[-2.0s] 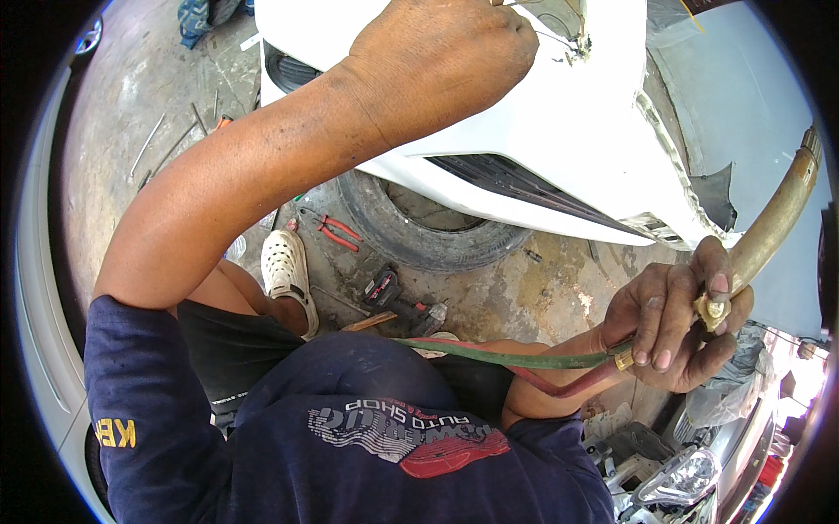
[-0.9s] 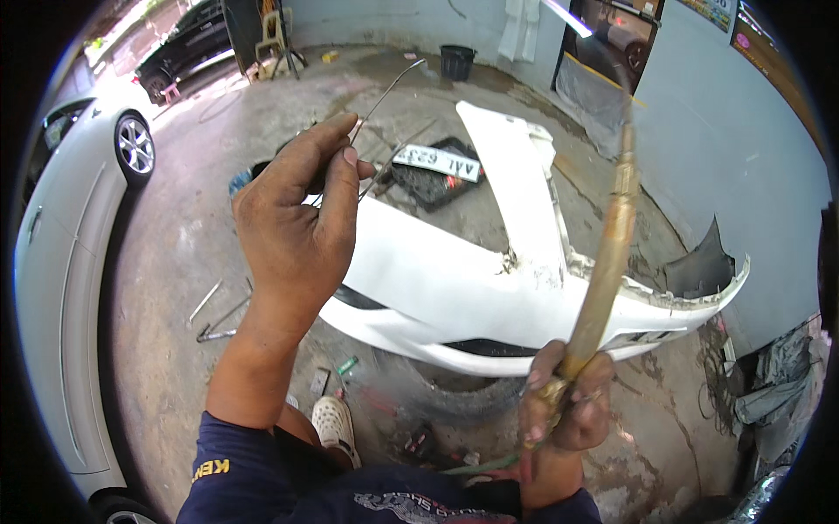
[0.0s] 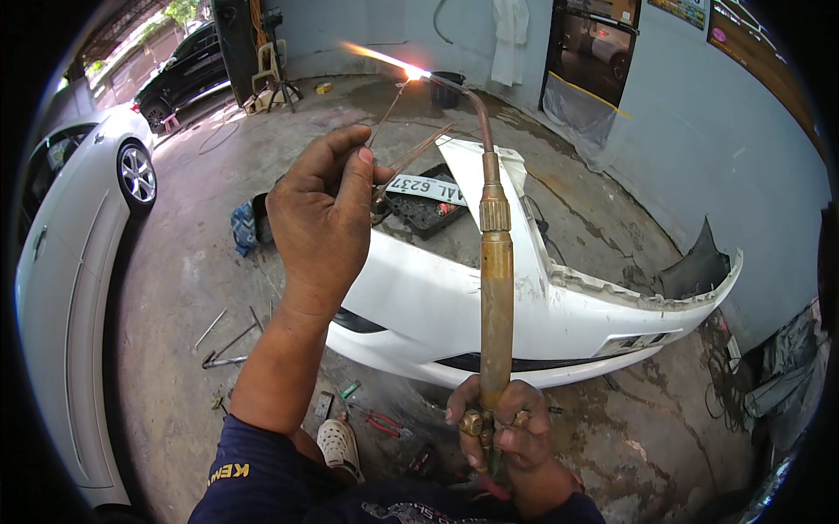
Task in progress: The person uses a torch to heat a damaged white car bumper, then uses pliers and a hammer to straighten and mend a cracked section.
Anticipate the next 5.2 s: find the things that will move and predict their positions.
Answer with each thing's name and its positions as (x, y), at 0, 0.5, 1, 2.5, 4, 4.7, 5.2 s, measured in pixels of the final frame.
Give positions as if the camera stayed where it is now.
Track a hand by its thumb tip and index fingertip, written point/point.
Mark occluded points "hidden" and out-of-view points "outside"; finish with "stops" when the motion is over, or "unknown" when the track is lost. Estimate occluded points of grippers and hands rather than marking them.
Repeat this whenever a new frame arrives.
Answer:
brass gas torch: (497, 272) (491, 272) (614, 283) (612, 301) (613, 306) (613, 295) (574, 260)
bent metal wire: (374, 141) (368, 142) (387, 294) (444, 259) (444, 258) (448, 273) (315, 195)
left hand: (363, 153)/(366, 135) (357, 153)/(361, 135) (348, 317)/(357, 287) (434, 291)/(446, 282) (438, 291)/(446, 280) (424, 288)/(437, 278) (296, 185)/(300, 176)
right hand: (505, 428)/(502, 427) (502, 428)/(500, 428) (612, 402)/(598, 394) (610, 400)/(599, 395) (610, 400)/(599, 396) (613, 389)/(602, 387) (557, 403)/(554, 394)

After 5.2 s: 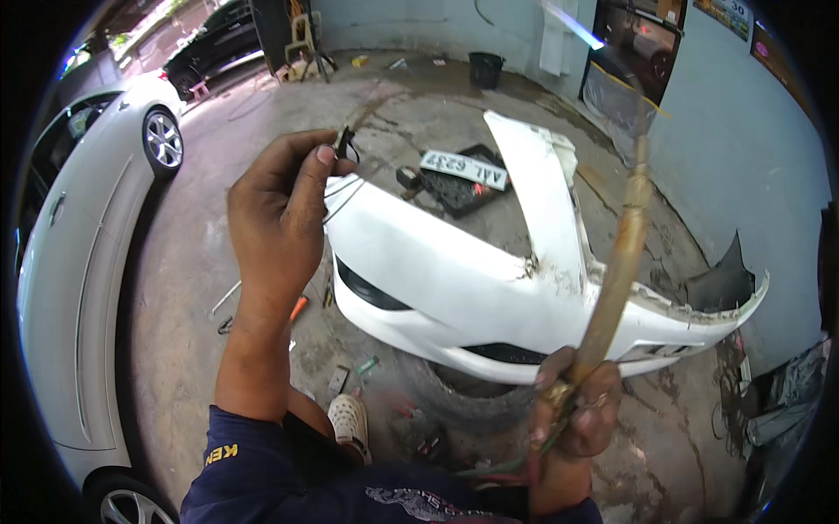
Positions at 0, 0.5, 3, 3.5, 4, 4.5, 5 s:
brass gas torch: (623, 262) (523, 273) (612, 419) stops
bent metal wire: (347, 164) (397, 179) (220, 264) (497, 293) (482, 325) stops
left hand: (327, 152)/(331, 143) (374, 138)/(381, 135) (214, 275)/(214, 249) (451, 362)/(486, 301) (473, 343)/(500, 291) (475, 336)/(498, 287) (473, 342)/(499, 293)
right hand: (589, 413)/(584, 401) (502, 437)/(504, 429) (600, 415)/(597, 415) stops

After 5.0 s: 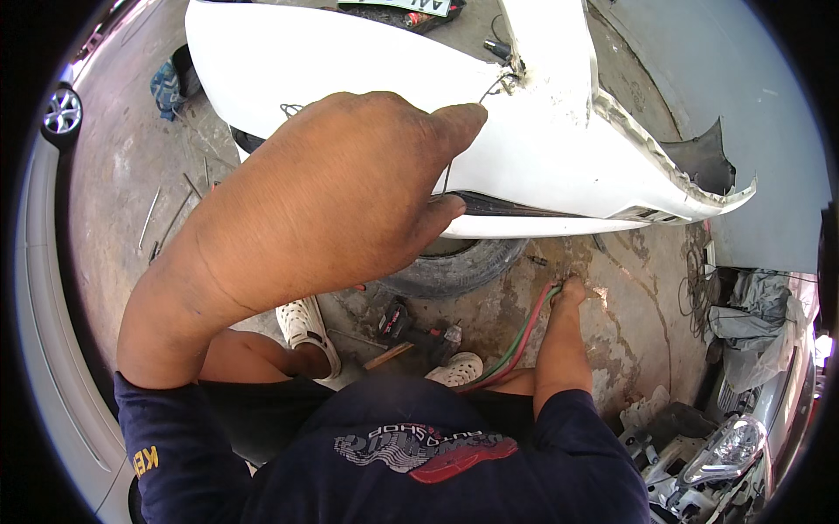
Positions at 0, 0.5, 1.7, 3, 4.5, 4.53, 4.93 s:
brass gas torch: (590, 290) (590, 291) (560, 279) (552, 279) stops
bent metal wire: (447, 173) (476, 141) (244, 242) (317, 280) (348, 259) stops
red-handled pliers: (335, 271) (335, 271) (335, 271) (382, 312) (389, 297) stops
left hand: (429, 199)/(467, 115) (468, 166)/(480, 97) (212, 291)/(237, 245) (294, 315)/(309, 284) (319, 285)/(338, 255) stops
right hand: (572, 275)/(567, 271) (573, 274)/(569, 270) (533, 278)/(540, 276) (398, 344)/(385, 311) (393, 324)/(384, 306) stops

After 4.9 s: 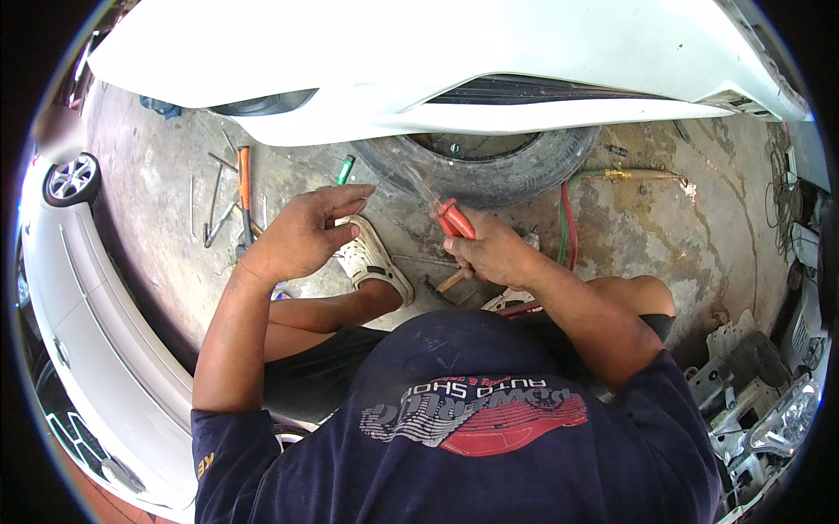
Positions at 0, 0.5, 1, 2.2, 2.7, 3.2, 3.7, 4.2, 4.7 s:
bent metal wire: (380, 191) (387, 201) (392, 202) (128, 87) (177, 29) (266, 111) (344, 183) (348, 192) (351, 200)
red-handled pliers: (444, 212) (449, 215) (457, 218) (487, 204) (489, 202) (451, 217) (419, 227) (433, 230) (442, 219)
left hand: (351, 232)/(368, 189) (361, 229)/(374, 205) (365, 227)/(377, 209) (245, 2)/outside outside (244, 265)/(265, 167) (310, 256)/(341, 184) (331, 244)/(361, 213) (325, 239)/(352, 191)
right hand: (447, 248)/(438, 226) (456, 243)/(453, 226) (453, 258)/(445, 252) (494, 231)/(495, 222) (507, 231)/(498, 213) (493, 255)/(469, 231) (478, 279)/(438, 233) (482, 268)/(465, 238) (477, 257)/(466, 231)

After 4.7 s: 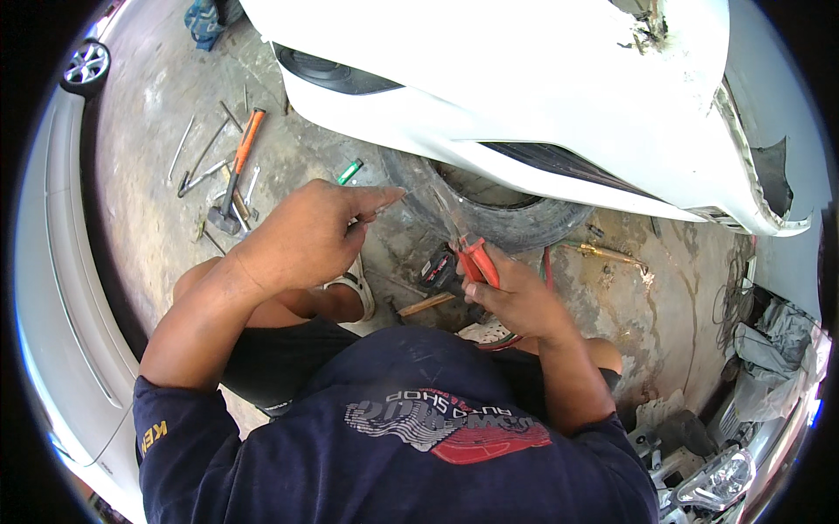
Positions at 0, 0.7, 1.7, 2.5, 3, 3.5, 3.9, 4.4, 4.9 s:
bent metal wire: (393, 200) (438, 189) (390, 29) (400, 13) (409, 17) (402, 20) (368, 17) (529, 88) (584, 71)
red-handled pliers: (468, 245) (470, 255) (471, 262) (475, 254) (478, 255) (477, 253) (478, 252) (479, 250) (472, 239)
left hand: (354, 227)/(396, 192) (371, 238)/(435, 181) (599, 39)/(602, 28) (590, 19)/(610, 26) (598, 29)/(616, 38) (601, 18)/(612, 32) (563, 1)/(562, 6) (593, 7)/outside (629, 18)/(621, 5)
right hand: (473, 289)/(468, 263) (461, 294)/(453, 264) (480, 304)/(460, 271) (475, 291)/(464, 258) (479, 289)/(467, 260) (478, 285)/(467, 258) (480, 283)/(468, 254) (481, 280)/(470, 257) (475, 273)/(463, 246)

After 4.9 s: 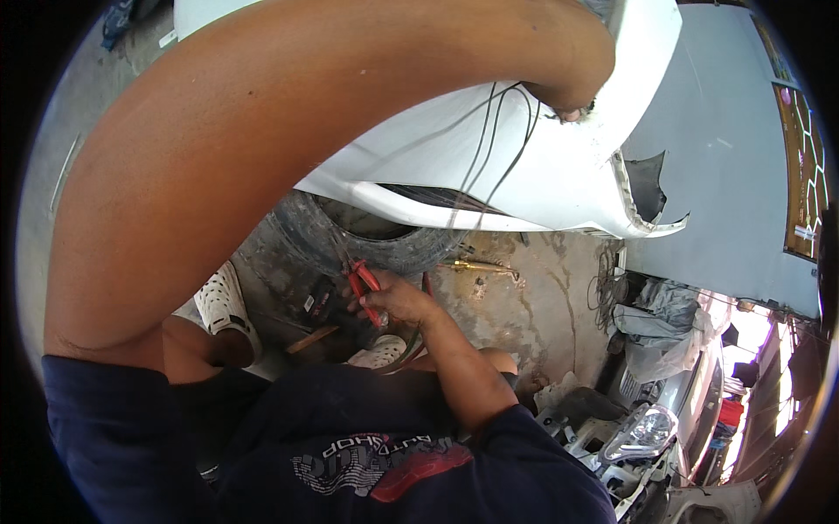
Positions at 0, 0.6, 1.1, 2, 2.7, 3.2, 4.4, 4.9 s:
bent metal wire: (498, 131) (505, 157) (497, 157) (481, 148) (487, 149) (412, 138) (370, 153) (359, 156)
left hand: (557, 91)/(549, 73) (565, 112)/(546, 82) (550, 100)/(527, 84) (550, 91)/(539, 74) (546, 98)/(536, 86) (548, 17)/(538, 18) (533, 89)/(518, 89) (534, 91)/(524, 90)

